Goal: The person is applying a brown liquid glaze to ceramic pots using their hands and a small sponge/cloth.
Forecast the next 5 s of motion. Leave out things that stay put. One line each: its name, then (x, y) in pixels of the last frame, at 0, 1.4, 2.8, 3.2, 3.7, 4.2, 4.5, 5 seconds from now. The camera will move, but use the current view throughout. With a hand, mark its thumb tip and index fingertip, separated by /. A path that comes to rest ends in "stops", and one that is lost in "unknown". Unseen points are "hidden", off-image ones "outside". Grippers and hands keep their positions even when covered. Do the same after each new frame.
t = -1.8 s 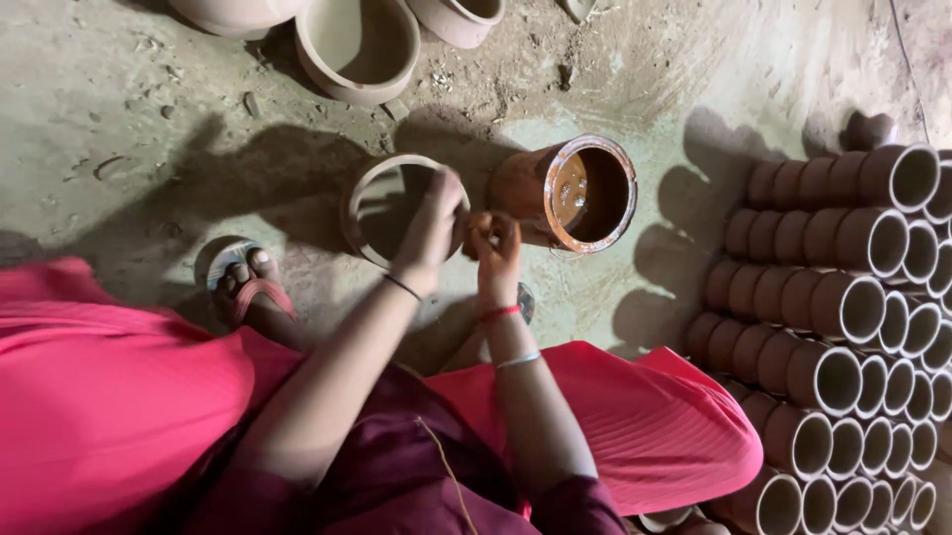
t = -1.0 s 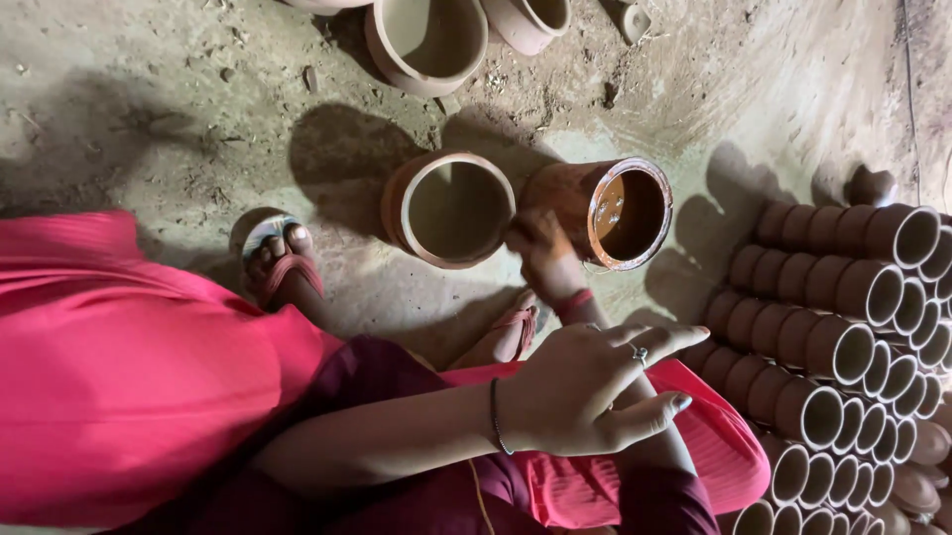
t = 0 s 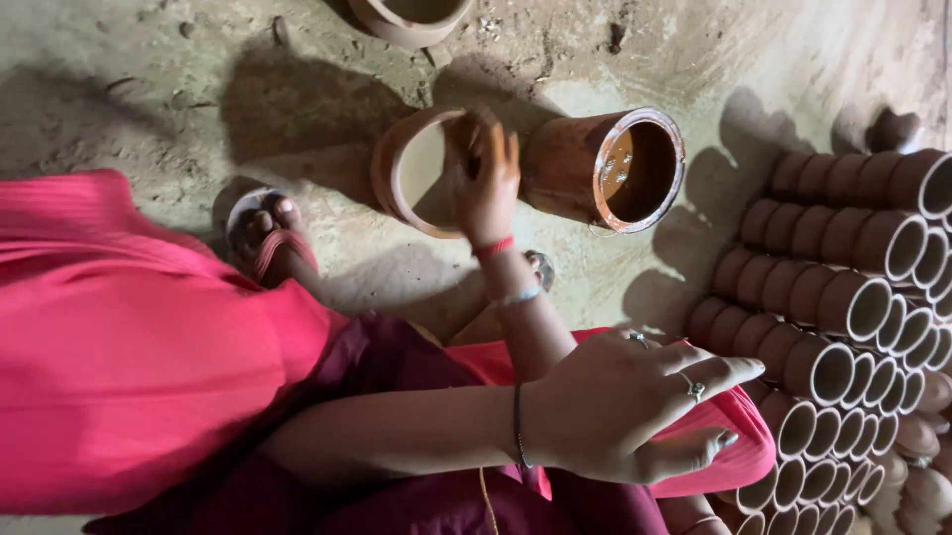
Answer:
small clay pot: (431, 172) (738, 181) (637, 473) (681, 492) stops
glaze-soaked sponge: (466, 141) (677, 291) (592, 464) (686, 512) (876, 366) (693, 176) (620, 174) (657, 193)
left hand: (716, 446)/(740, 362) (792, 502)/(830, 444) (374, 346)/(368, 343) (456, 428)/(450, 429) (428, 426)/(419, 428) (428, 386)/(416, 389) (439, 334)/(427, 340) (433, 248)/(419, 256)
right hand: (451, 144)/(463, 115) (738, 259)/(706, 258) (619, 481)/(607, 462) (714, 532)/(707, 507) (938, 397)/(929, 354) (658, 195)/(722, 152) (621, 197)/(639, 170) (650, 206)/(649, 180)

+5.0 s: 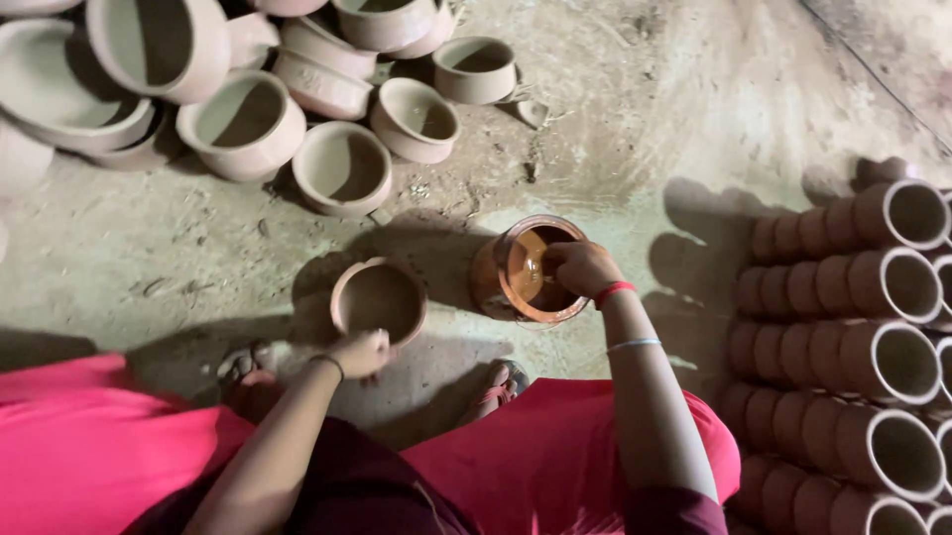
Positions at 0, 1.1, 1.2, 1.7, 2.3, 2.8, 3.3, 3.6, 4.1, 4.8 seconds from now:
small clay pot: (342, 168) (329, 198) (330, 199) (325, 227) (341, 266) (343, 259) (340, 276) (344, 280) (369, 284) (380, 286)
glaze-soaked sponge: (552, 265) (555, 263) (554, 262) (535, 264) (370, 256) (333, 299) (371, 263) (420, 256) (450, 301) (451, 273)
left hand: (391, 355)/(382, 364) (320, 237)/(329, 230) (320, 240)/(330, 234) (271, 217)/(281, 215) (275, 261)/(296, 244) (280, 258)/(302, 240) (256, 260)/(302, 248) (255, 265)/(319, 253) (270, 268)/(324, 252) (339, 286)/(322, 314)
right hand: (548, 275)/(543, 257) (555, 254)/(549, 250) (554, 254)/(548, 251) (534, 263)/(534, 259) (396, 276)/(372, 249) (367, 308)/(347, 284) (383, 281)/(365, 253) (422, 276)/(412, 241) (454, 272)/(448, 246) (440, 289)/(432, 265)

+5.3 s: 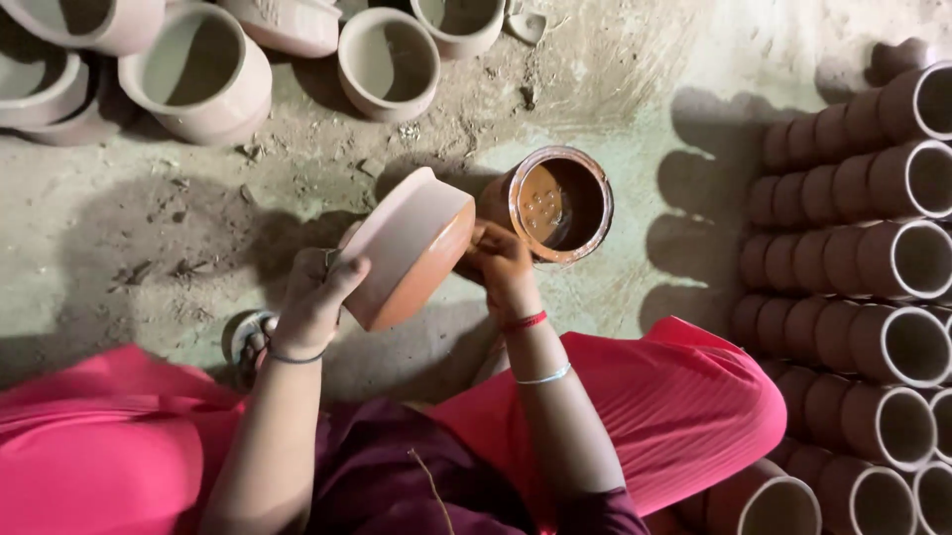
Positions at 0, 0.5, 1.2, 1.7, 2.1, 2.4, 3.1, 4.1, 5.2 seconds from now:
small clay pot: (406, 248) (390, 243) (383, 262) (377, 261) (372, 257) (378, 263) (359, 258) (366, 239) (369, 235)
glaze-soaked sponge: (474, 253) (464, 209) (547, 207) (576, 215) (543, 224) (545, 191) (577, 207) (382, 283) (384, 244)
left hand: (351, 256)/(352, 266) (289, 217)/(376, 211) (353, 235)/(365, 201) (343, 221)/(356, 199) (338, 220)/(363, 202) (334, 226)/(371, 212) (307, 224)/(353, 206) (312, 238)/(357, 213) (351, 272)/(413, 243)
right hand: (466, 235)/(460, 215) (458, 241)/(446, 203) (562, 216)/(555, 185) (578, 223)/(577, 202) (538, 230)/(545, 220) (541, 191)/(551, 171) (607, 198)/(587, 174) (406, 283)/(382, 260) (401, 256)/(373, 227)

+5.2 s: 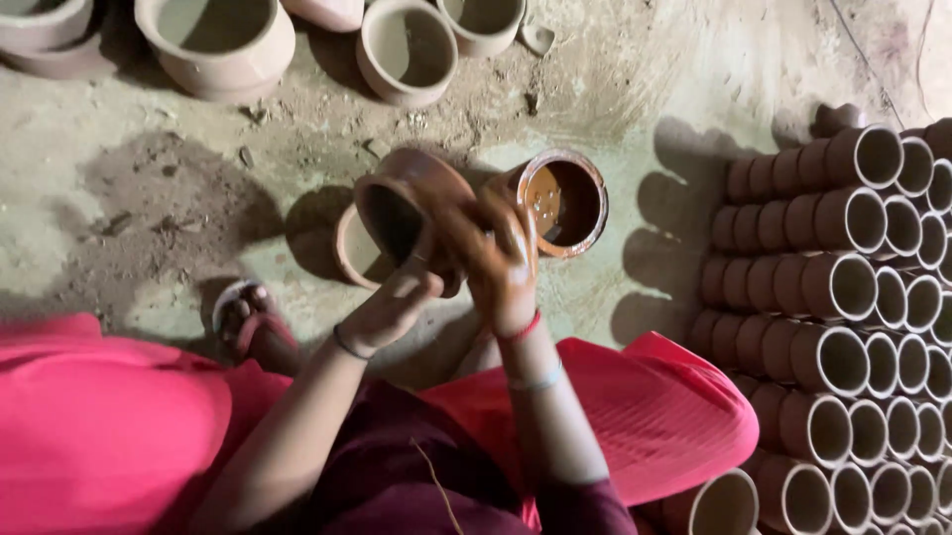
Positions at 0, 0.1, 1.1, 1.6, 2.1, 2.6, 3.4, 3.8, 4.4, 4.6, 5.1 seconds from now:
small clay pot: (412, 215) (411, 206) (390, 193) (412, 218) (409, 219) (390, 206) (350, 231) (384, 245) (389, 239) stops
glaze-soaked sponge: (446, 223) (450, 214) (456, 256) (466, 273) (464, 274) (451, 268) (405, 285) (430, 303) (401, 181) (331, 246) (394, 198)
left hand: (397, 248)/(447, 229) (424, 275)/(450, 215) (296, 202)/(377, 154) (342, 225)/(403, 197) (336, 210)/(405, 182) (354, 233)/(376, 192) (295, 197)/(339, 176) (380, 199)/(392, 202) (539, 266)/(536, 208) (541, 276)/(533, 205) (552, 289)/(550, 225)
right hand: (457, 236)/(441, 205) (461, 232)/(445, 201) (462, 260)/(447, 247) (468, 273)/(458, 260) (465, 277)/(451, 256) (449, 274)/(441, 256) (399, 298)/(397, 272) (433, 289)/(435, 279) (397, 192)/(395, 176) (360, 243)/(354, 234) (398, 216)/(372, 197)

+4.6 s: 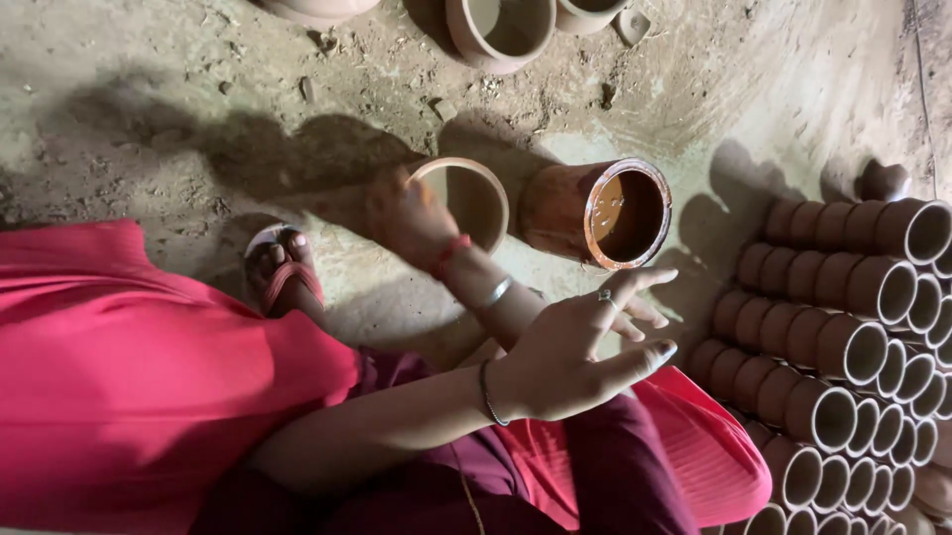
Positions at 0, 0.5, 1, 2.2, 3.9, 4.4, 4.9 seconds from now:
small clay pot: (454, 208) (454, 208) (454, 208) (455, 204) outside outside outside
glaze-soaked sponge: (387, 204) (478, 180) (485, 241) (499, 260) (591, 533) outside outside
left hand: (667, 355)/(668, 266) (675, 372)/(676, 291) (669, 375)/(676, 305) (684, 398)/(692, 374) unknown
right hand: (418, 209)/(414, 197) (475, 199)/(456, 172) (481, 243)/(465, 223) (491, 225)/(497, 235) outside outside outside

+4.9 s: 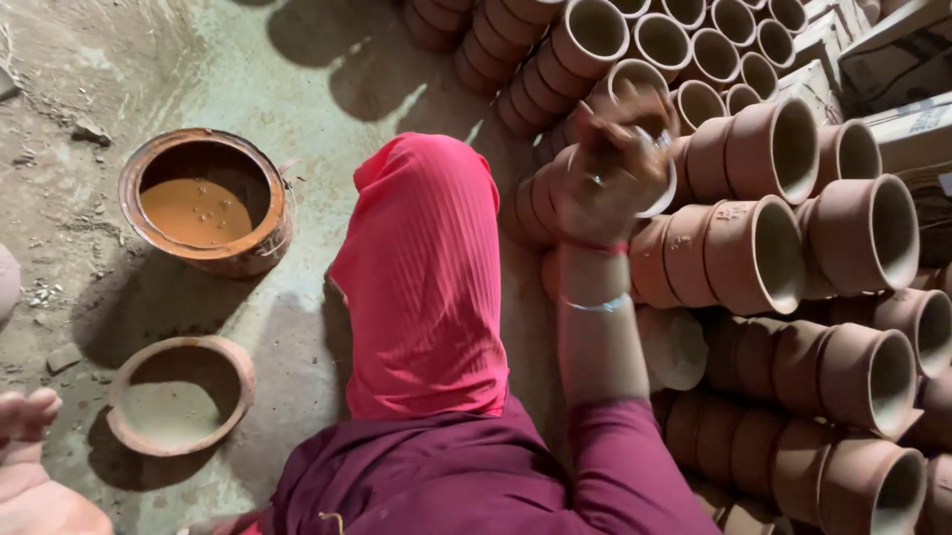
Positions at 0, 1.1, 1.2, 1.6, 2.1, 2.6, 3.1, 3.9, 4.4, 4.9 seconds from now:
small clay pot: outside outside outside outside outside outside outside (2, 461) outside outside
glaze-soaked sponge: (607, 141) (142, 168) (127, 162) (149, 164) (144, 166) (155, 181) (141, 193) outside outside outside
left hand: (24, 463)/(10, 430) (126, 336)/(92, 337) (106, 317)/(61, 313) outside (29, 293)/(21, 280) outside outside outside outside outside
right hand: (627, 131)/(613, 132) (169, 171)/(101, 165) (151, 164)/(112, 169) (143, 167)/(127, 161) (137, 162)/(120, 163) (136, 177)/(126, 178) (137, 188)/(122, 192) (31, 365)/outside outside outside

